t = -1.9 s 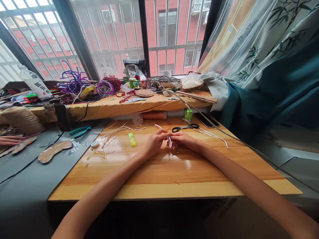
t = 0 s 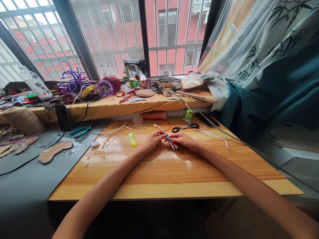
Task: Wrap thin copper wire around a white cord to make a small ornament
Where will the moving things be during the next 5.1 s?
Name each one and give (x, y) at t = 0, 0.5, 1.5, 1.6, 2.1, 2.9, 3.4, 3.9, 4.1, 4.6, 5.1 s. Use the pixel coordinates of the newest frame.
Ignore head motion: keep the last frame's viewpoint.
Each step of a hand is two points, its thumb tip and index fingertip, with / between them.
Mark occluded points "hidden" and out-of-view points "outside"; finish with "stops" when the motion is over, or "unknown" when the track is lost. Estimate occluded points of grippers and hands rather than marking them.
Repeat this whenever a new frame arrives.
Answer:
left hand: (168, 135)/(166, 138) (168, 134)/(166, 137) (168, 136)/(166, 138) (168, 136)/(167, 137) (168, 136)/(166, 138) (164, 133)/(164, 135) (165, 132)/(164, 134) (170, 136)/(167, 139) (169, 136)/(168, 139) (168, 136)/(171, 134) (168, 136)/(172, 134)
right hand: (168, 140)/(165, 143) (167, 140)/(166, 144) (166, 141)/(167, 146) (167, 141)/(168, 147) (167, 141)/(165, 145) (167, 145)/(169, 150) (168, 144)/(168, 151) (167, 142)/(167, 148) stops

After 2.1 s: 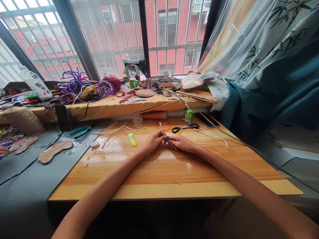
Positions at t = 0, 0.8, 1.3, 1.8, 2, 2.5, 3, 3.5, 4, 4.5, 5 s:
left hand: (168, 136)/(166, 138) (164, 133)/(163, 135) (165, 132)/(164, 134) (170, 136)/(167, 139) (169, 136)/(168, 139) (168, 136)/(170, 134) (168, 136)/(172, 134) (167, 136)/(173, 134) (167, 132)/(165, 144) (169, 137)/(171, 137) (170, 137)/(169, 137)

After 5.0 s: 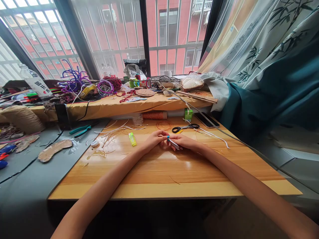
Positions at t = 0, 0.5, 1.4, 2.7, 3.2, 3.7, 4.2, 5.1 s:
left hand: (170, 137)/(169, 137) (170, 136)/(168, 138) (168, 136)/(166, 139) (166, 131)/(163, 136) (167, 133)/(166, 135) (166, 132)/(166, 134) stops
right hand: (169, 142)/(169, 146) (167, 140)/(169, 145) (167, 145)/(168, 147) (166, 139)/(165, 145) (166, 140)/(167, 146) (166, 137)/(165, 143) (166, 139)/(166, 143) (166, 138)/(163, 141)

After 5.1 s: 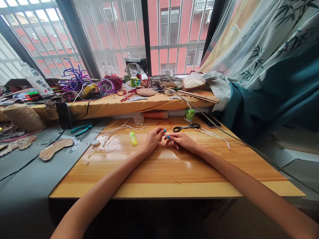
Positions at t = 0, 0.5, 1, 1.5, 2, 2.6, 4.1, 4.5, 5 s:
right hand: (168, 137)/(164, 141) (169, 134)/(168, 139) (170, 133)/(170, 136) (169, 135)/(171, 137) (169, 136)/(170, 140) (169, 137)/(170, 140) (170, 135)/(167, 135) (171, 134)/(170, 132) (173, 132)/(172, 131)

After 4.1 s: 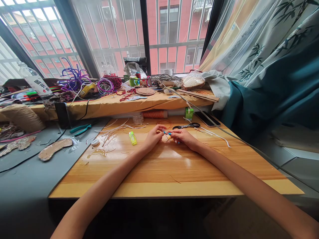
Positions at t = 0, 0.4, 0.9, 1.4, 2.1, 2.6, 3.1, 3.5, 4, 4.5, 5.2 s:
white cord with thin copper wire: (167, 133) (167, 132) (166, 130) (167, 129) (169, 129) (172, 125) (179, 126) (181, 127) (180, 129) (175, 133) (173, 136)
left hand: (164, 133)/(166, 129) (165, 133)/(166, 127) (163, 128)/(161, 129) (160, 130)/(160, 124) (164, 134)/(165, 134) (164, 135)/(168, 134) (167, 136)/(171, 139) (165, 132)/(169, 132) (169, 137)/(170, 136) (170, 138)/(169, 138) (169, 137)/(170, 135)
right hand: (170, 134)/(166, 134) (171, 134)/(169, 132) (172, 131)/(172, 130) (174, 128)/(173, 129) (175, 127)/(175, 128) (178, 124)/(176, 124) (178, 125)/(177, 127) (181, 124)/(181, 127) (180, 124)/(181, 128) (172, 129)/(172, 133) (172, 130)/(172, 136)

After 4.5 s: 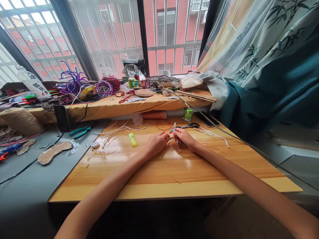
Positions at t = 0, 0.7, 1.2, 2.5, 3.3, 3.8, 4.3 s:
white cord with thin copper wire: (174, 134) (173, 137) (172, 139) (170, 133) (169, 123) (170, 128) (166, 128)
left hand: (169, 138)/(169, 139) (169, 138)/(170, 136) (165, 135)/(167, 136) (164, 133)/(166, 135) stops
right hand: (171, 130)/(171, 134) (171, 131)/(171, 136) (170, 135)/(171, 141) (172, 133)/(172, 139) (181, 124)/(171, 128) (169, 136)/(167, 140) (170, 136)/(169, 141)

